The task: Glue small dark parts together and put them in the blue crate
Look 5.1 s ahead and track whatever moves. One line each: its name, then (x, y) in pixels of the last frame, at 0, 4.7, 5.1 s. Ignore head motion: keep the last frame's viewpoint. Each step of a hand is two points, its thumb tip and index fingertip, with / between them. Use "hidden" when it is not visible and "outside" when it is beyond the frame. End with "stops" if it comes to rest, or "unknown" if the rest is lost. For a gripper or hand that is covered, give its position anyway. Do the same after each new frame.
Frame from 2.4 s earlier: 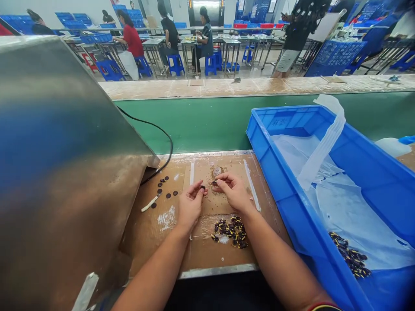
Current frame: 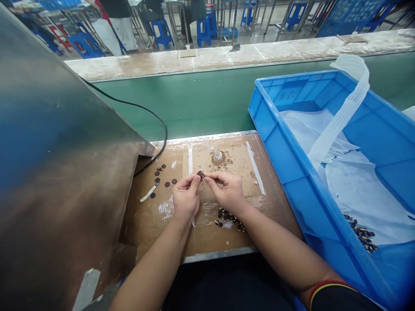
right hand: (207, 180)/(203, 176) (221, 155)/(215, 151) (222, 153)/(218, 149)

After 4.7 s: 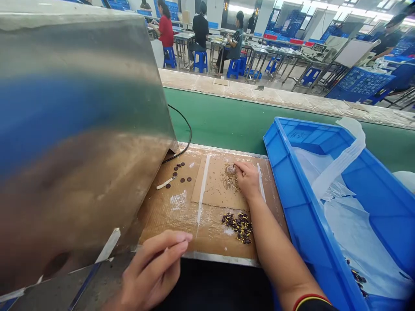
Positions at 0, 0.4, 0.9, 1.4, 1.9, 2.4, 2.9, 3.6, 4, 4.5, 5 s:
dark round disc: hidden hidden hidden (215, 177) (219, 195) (219, 197) (221, 182) (217, 175) (216, 175) (214, 175) (219, 176)
small black and gold part: (234, 166) (236, 163) (236, 164) (228, 179) (229, 179) (235, 175) (232, 177) (230, 180) (224, 177) (220, 179) (220, 178)
right hand: (237, 167)/(233, 163) (239, 165)/(235, 162) (239, 165)/(237, 162) (232, 176)/(229, 175) (231, 175)/(229, 176) (237, 172)/(235, 172) (235, 174)/(232, 174) (232, 177)/(231, 179) (227, 180)/(225, 176) (222, 183)/(222, 179) (222, 183)/(221, 178)

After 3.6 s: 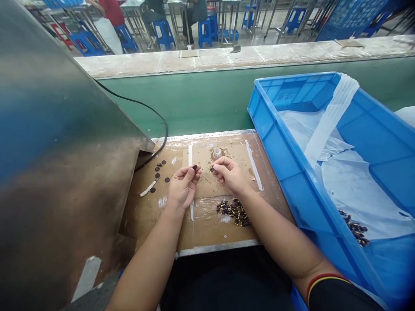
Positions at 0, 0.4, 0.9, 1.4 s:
small black and gold part: (212, 168) (204, 168) (199, 171) (200, 170)
right hand: (213, 166)/(214, 167) (207, 171)/(205, 167) (202, 176)/(202, 170) (203, 175)/(202, 170)

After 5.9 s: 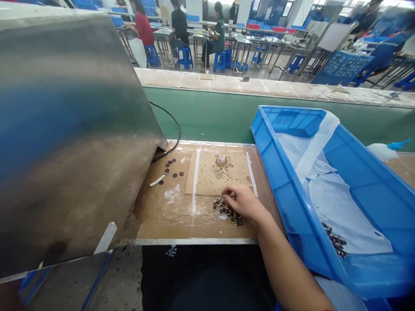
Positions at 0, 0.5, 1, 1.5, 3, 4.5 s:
dark round disc: hidden hidden (204, 163) (205, 164) (211, 169) (211, 165)
small black and gold part: (222, 195) (226, 155) (224, 155) (223, 154) (217, 169) (213, 167)
right hand: (226, 195)/(223, 196) (228, 154)/(225, 152) (226, 155)/(222, 153) (226, 154)/(223, 153) (220, 167)/(219, 167) (216, 170)/(215, 166)

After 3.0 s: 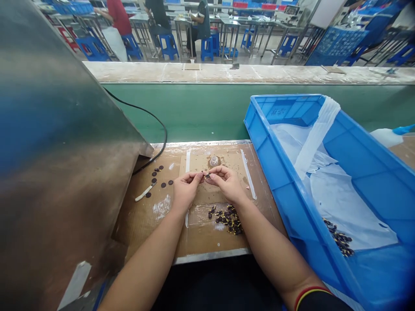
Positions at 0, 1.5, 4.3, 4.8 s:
right hand: (210, 175)/(210, 173) (206, 178)/(205, 173) (304, 275)/(298, 271) (298, 300)/(291, 302)

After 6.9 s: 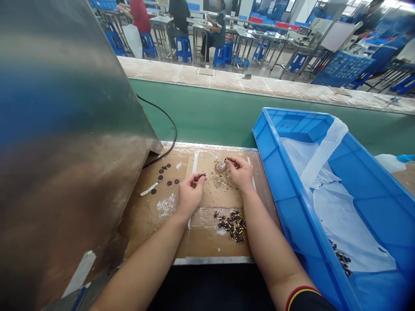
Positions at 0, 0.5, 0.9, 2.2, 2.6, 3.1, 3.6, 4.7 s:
dark round disc: (204, 175) (205, 175) (205, 175) (207, 177) (208, 178) (206, 178) (206, 179) (223, 180)
small black and gold part: (226, 160) (223, 161) (223, 162) (213, 179) (214, 180) (212, 180) (210, 181) (224, 182)
right hand: (228, 160)/(226, 158) (225, 162)/(221, 159) (226, 162)/(223, 160) (217, 180)/(217, 178) (218, 180)/(218, 178) (215, 181)/(213, 179) (213, 183)/(210, 179) (227, 182)/(223, 178)

